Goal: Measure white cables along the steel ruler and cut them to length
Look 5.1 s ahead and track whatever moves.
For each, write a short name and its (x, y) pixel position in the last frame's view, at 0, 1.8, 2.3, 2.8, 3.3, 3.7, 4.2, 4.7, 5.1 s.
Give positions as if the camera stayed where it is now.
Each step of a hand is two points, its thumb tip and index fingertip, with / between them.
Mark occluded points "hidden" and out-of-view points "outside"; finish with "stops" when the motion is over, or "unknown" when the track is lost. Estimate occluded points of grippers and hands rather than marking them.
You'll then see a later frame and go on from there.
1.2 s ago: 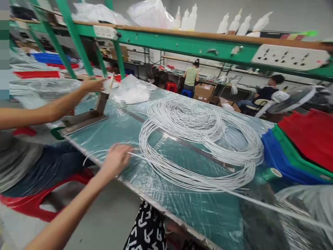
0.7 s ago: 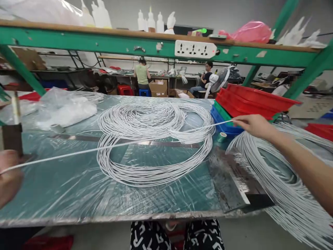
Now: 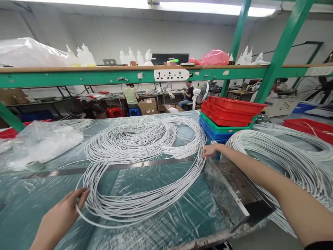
white cable: hidden hidden (107, 213) (109, 216) (113, 218) (166, 207) (162, 212) (155, 212) (123, 219)
right hand: (203, 159)/(205, 159) (176, 162)/(176, 163) (176, 159)/(176, 161) (178, 160)/(177, 160) (177, 159)/(178, 160) (175, 161)/(175, 162) stops

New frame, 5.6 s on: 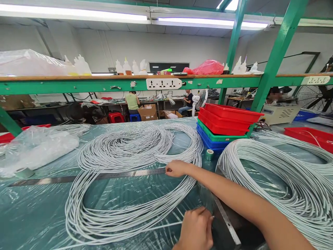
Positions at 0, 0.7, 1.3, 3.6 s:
white cable: (104, 240) (112, 236) (112, 236) (145, 229)
left hand: (209, 220)/(209, 225) (209, 220)/(209, 226) (209, 218)/(209, 226) (7, 242)/(22, 230)
right hand: (168, 174)/(168, 175) (167, 174)/(167, 174) (167, 175)/(167, 175) (223, 133)/(227, 145)

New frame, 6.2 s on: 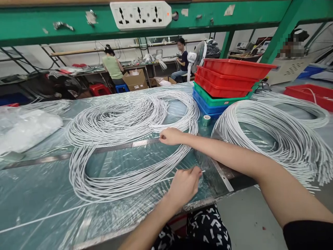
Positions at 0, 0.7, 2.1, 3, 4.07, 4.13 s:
white cable: (86, 205) (96, 207) (117, 198) (96, 206) (120, 201) (117, 203)
left hand: (199, 173)/(199, 175) (203, 177)/(205, 179) stops
right hand: (161, 140)/(165, 142) (160, 141)/(164, 143) (159, 144)/(160, 144) (159, 146)/(162, 147) (158, 149)/(162, 148) (158, 149)/(162, 149)

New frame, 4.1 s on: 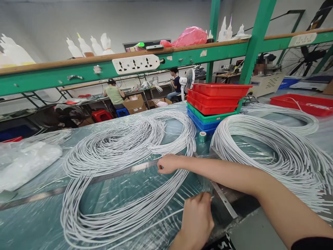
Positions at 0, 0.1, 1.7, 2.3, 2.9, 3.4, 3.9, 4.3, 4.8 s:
white cable: (117, 244) (114, 246) (84, 169) (133, 234) hidden hidden hidden hidden hidden
right hand: (159, 173)/(162, 172) (159, 173)/(162, 172) (190, 132)/(192, 131) (198, 153)/(192, 151) (180, 158)/(180, 157) (163, 180)/(168, 180) (161, 173)/(163, 175) (164, 168)/(167, 170) (162, 170)/(165, 171)

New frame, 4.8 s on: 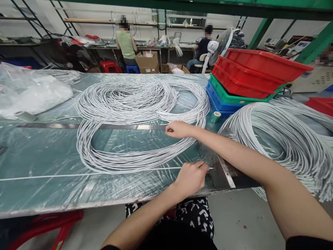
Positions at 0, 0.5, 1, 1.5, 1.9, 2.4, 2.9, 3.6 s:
white cable: (88, 174) (83, 178) (86, 179) (80, 181) (83, 179) (84, 179) (83, 179) (66, 183)
right hand: (166, 133)/(168, 135) (166, 138)/(167, 138) (166, 140)/(166, 140) (166, 141)/(166, 141) stops

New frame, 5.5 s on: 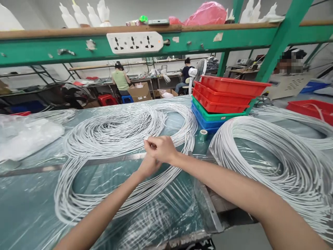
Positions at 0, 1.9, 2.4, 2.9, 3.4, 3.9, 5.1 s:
white cable: hidden hidden hidden hidden hidden (49, 248) (79, 229)
left hand: (161, 143)/(158, 143) (64, 204)/(75, 200) unknown
right hand: (145, 141)/(149, 148) (176, 171)/(177, 167) (165, 172)/(166, 167) (157, 180)/(160, 179) (155, 180)/(162, 180) (159, 160)/(164, 162) (153, 164)/(155, 165)

